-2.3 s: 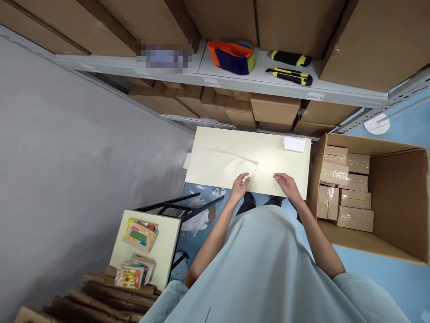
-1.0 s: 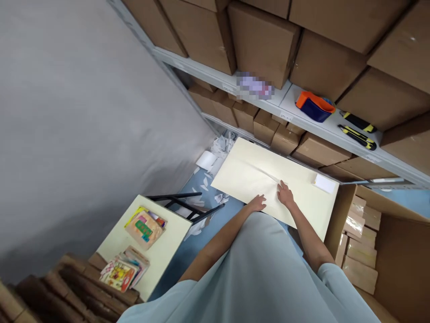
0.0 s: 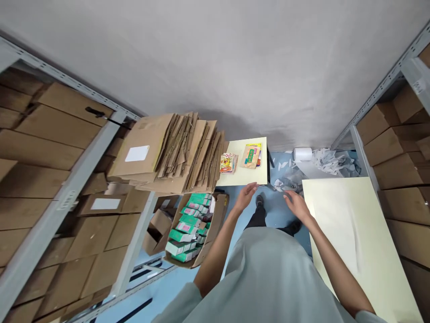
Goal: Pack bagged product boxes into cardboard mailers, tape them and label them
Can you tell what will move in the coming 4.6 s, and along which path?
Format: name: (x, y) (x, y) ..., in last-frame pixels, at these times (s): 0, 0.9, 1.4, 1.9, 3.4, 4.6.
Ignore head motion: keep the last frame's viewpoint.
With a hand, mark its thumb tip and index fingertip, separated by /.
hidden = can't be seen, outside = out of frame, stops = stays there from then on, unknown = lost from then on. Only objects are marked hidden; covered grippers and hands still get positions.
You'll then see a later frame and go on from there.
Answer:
tan book with green title panel: (251, 156) (249, 158) (251, 156) (286, 181) (380, 238) (371, 233)
left hand: (257, 188)/(258, 184) (242, 163)/(241, 161) (245, 160)/(245, 162) (277, 182)/(277, 185) (378, 227)/(374, 221) (378, 227)/(368, 218)
right hand: (285, 196)/(282, 192) (249, 170)/(250, 166) (249, 165)/(252, 166) (286, 187)/(288, 187) (393, 262)/(389, 259) (390, 259)/(385, 256)

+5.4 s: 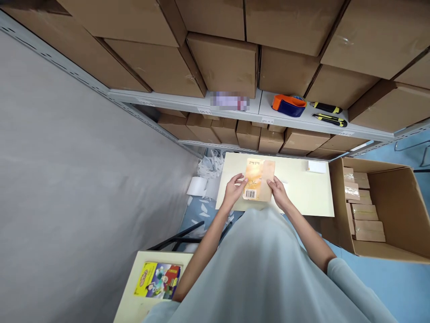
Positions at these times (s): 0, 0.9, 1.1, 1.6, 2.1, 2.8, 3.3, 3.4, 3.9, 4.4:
tan book with green title panel: (259, 179) (261, 176) (260, 176) (261, 185) (262, 181) (263, 181) (245, 176) (240, 173) (233, 167) (232, 167)
left hand: (248, 179)/(246, 175) (257, 184)/(258, 182) (267, 191)/(269, 188) (251, 184)/(252, 182) (251, 184)/(252, 181) (254, 182)/(250, 179) (233, 177)/(232, 175) (227, 177)/(228, 173) (221, 175)/(224, 168) (219, 179)/(220, 176)
right hand: (267, 179)/(264, 175) (262, 182)/(262, 175) (264, 180)/(262, 177) (270, 182)/(267, 178) (271, 185)/(272, 182) (275, 184)/(272, 180) (255, 178)/(252, 174) (250, 177)/(247, 172) (239, 171)/(239, 168) (253, 176)/(254, 175)

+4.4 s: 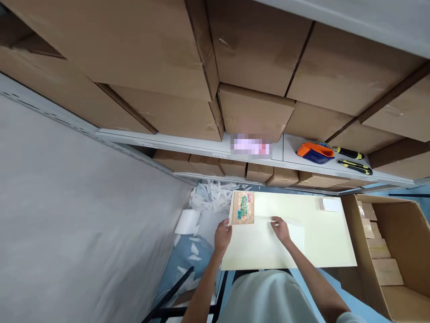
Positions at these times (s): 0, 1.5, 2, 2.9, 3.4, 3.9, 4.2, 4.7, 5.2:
translucent white foam wrap sheet: (259, 239) (312, 244) (316, 236) (292, 233) (285, 229) (285, 229) (284, 234) (280, 235) (283, 233)
left hand: (229, 226)/(230, 221) (276, 246)/(278, 242) (297, 241)/(297, 234) (244, 224)/(240, 215) (240, 208)/(238, 200) (239, 215)/(238, 206) (247, 244)/(250, 237) (250, 246)/(252, 239) (282, 241)/(283, 233)
right hand: (271, 222)/(271, 220) (345, 245)/(342, 247) (354, 234)/(350, 231) (267, 224)/(263, 219) (254, 214)/(255, 209) (255, 218)/(254, 209) (264, 235)/(263, 225) (276, 249)/(275, 237) (334, 243)/(335, 236)

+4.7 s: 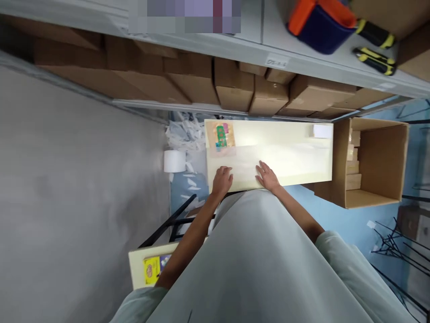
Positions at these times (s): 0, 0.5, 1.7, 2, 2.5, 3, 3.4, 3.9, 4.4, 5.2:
tan book with green title panel: (222, 138) (222, 138) (222, 138) (222, 138) (222, 138) (223, 136) (259, 131) (304, 160) (301, 153) (304, 153)
translucent white foam wrap sheet: (262, 163) (265, 162) (280, 160) (276, 161) (272, 161) stops
left hand: (232, 175)/(234, 169) (264, 168)/(266, 162) (276, 172)/(274, 166) (278, 171)/(276, 166) (224, 148)/(221, 140) unknown
right hand: (259, 175)/(257, 166) (313, 167)/(315, 162) (313, 159)/(313, 150) (312, 160)/(313, 152) (250, 157)/(246, 148) (229, 156)/(227, 146) (262, 141)/(267, 134) (313, 164)/(310, 164) (312, 158)/(310, 158) (317, 153)/(314, 155)

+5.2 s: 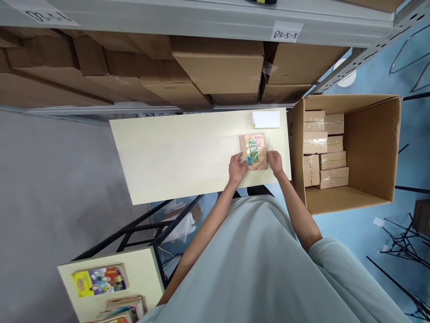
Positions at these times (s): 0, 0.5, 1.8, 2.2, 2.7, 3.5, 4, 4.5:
tan book with green title panel: (253, 152) (272, 162) (245, 163) (246, 165) (264, 163) (241, 163) (251, 161) (259, 162)
translucent white foam wrap sheet: (195, 165) (202, 169) (192, 171) (192, 173) (196, 174) (188, 175) (195, 173) (193, 175)
left hand: (244, 160)/(243, 153) (264, 172)/(264, 164) (232, 168)/(234, 159) (236, 167)/(236, 159) (256, 166)/(256, 158) (226, 169)/(228, 163) (236, 167)/(237, 162) (252, 171)/(253, 163)
right hand: (266, 151)/(266, 153) (281, 163)/(282, 165) (256, 164)/(257, 164) (254, 166)/(256, 160) (270, 165)/(271, 159) (252, 169)/(254, 166) (260, 166)/(265, 166) (266, 166)/(270, 167)

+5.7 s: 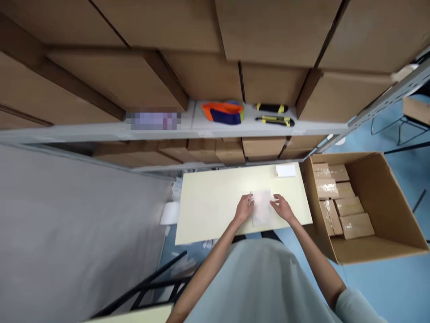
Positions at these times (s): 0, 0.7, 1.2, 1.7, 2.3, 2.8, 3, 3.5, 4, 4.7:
black and yellow utility knife: (275, 120) (275, 120) (272, 118) (278, 140) (260, 200) (257, 204) (252, 201) (249, 201) (249, 203) (252, 214)
left hand: (253, 201)/(254, 195) (258, 139)/(263, 132) (252, 161)/(255, 154) (252, 190)/(254, 185) (254, 207)/(258, 203) (251, 204)/(253, 199) (245, 196)/(246, 196) stops
right hand: (271, 201)/(272, 196) (274, 128)/(271, 119) (275, 126)/(273, 120) (280, 146)/(279, 137) (262, 208)/(264, 201) (259, 210)/(262, 202) (254, 207)/(256, 199) (253, 207)/(253, 199) (253, 210)/(252, 202) (256, 222)/(254, 213)

